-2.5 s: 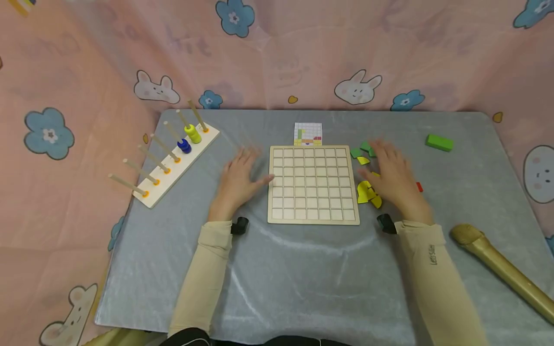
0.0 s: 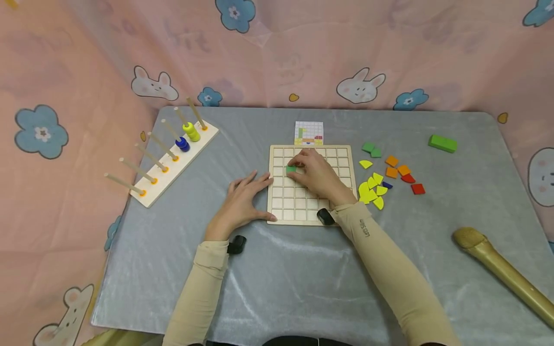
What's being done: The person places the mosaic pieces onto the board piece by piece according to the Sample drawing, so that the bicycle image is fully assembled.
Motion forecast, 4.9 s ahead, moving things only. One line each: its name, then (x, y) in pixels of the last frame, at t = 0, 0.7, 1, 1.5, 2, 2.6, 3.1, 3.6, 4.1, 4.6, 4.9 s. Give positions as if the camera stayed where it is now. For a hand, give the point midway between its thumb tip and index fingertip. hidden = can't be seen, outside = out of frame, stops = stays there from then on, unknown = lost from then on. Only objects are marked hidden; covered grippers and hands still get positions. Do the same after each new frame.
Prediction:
green square tile: (368, 148) (368, 148) (368, 148) (368, 147) (368, 147) (358, 145) (328, 149) (301, 165) (289, 180) stops
right hand: (296, 172) (294, 171) (306, 166) (356, 146) (375, 148) (365, 147) (334, 151) (309, 168) (296, 181) stops

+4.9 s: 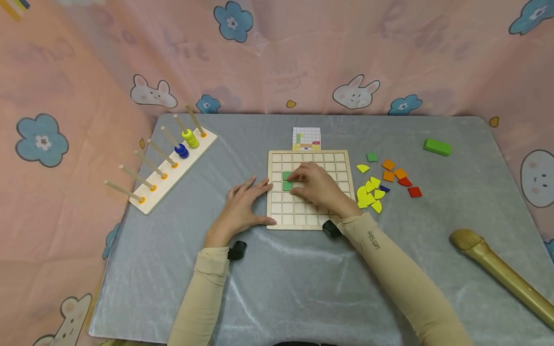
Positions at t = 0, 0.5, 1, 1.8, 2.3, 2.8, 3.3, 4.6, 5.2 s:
green square tile: (371, 158) (371, 158) (371, 158) (372, 158) (367, 157) (332, 161) (298, 187) (287, 197) (288, 197)
right hand: (297, 186) (333, 165) (371, 155) (378, 158) (372, 158) (337, 163) (304, 188) (297, 196) (339, 169)

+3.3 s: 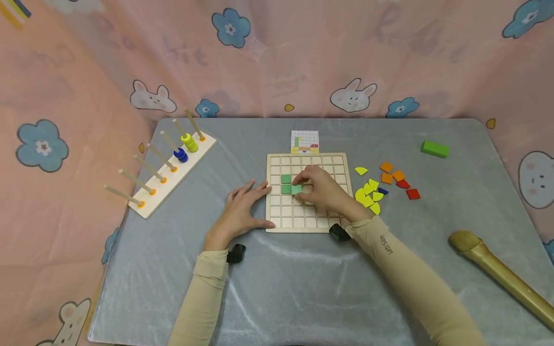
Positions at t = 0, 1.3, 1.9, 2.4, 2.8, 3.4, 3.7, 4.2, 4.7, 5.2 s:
green square tile: (296, 189) (286, 199) stops
yellow quarter-circle tile: (361, 171) (361, 171) (361, 171) (360, 170) (360, 170) (342, 167) (319, 170) (298, 178) stops
right hand: (302, 191) (295, 199) (337, 171) (364, 168) (365, 171) (349, 167) (329, 170) (307, 177) (305, 178) (309, 177)

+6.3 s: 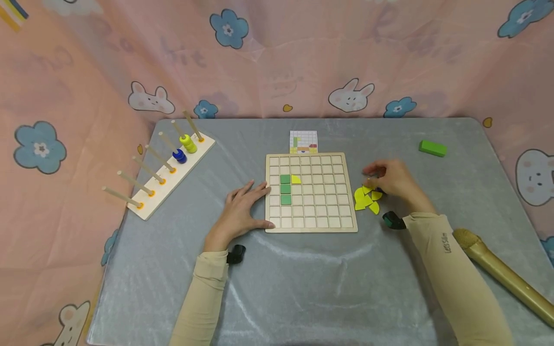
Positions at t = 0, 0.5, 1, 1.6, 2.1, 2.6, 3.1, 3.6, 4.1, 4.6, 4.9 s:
yellow quarter-circle tile: (366, 189) (366, 187) (363, 188) (339, 178) (302, 191) (276, 209) stops
right hand: (370, 177) (371, 184) (369, 188) (347, 178) (307, 191) (283, 207) (281, 208) (281, 208) (306, 193) (354, 185) (361, 193)

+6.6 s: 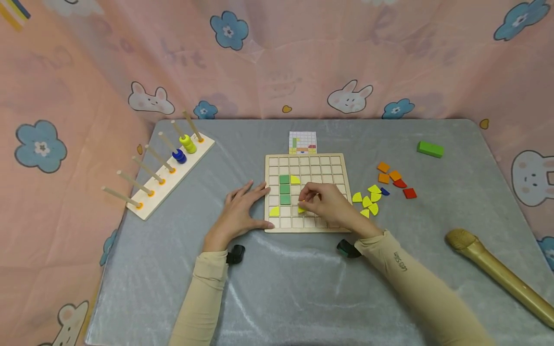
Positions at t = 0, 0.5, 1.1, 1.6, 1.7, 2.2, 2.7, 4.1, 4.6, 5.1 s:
yellow quarter-circle tile: (301, 210) (287, 211) stops
yellow quarter-circle tile: (357, 198) (357, 198) (357, 198) (357, 198) (357, 198) (357, 198) hidden (359, 199) (332, 193) (294, 207)
right hand: (307, 203) (290, 208) (292, 208) (291, 208) (292, 209) (294, 213) (325, 193) (362, 200) (333, 194) (301, 208)

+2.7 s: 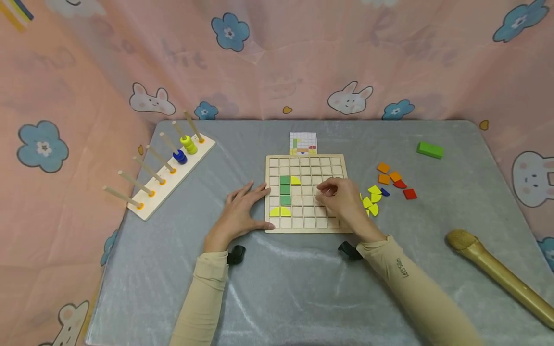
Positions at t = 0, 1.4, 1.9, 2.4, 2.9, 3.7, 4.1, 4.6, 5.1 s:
yellow quarter-circle tile: hidden (360, 199) (332, 193) (294, 207) (273, 223) stops
right hand: (325, 193) (362, 200) (333, 194) (301, 209) (279, 218) (282, 219) (295, 208) (335, 188) (366, 197)

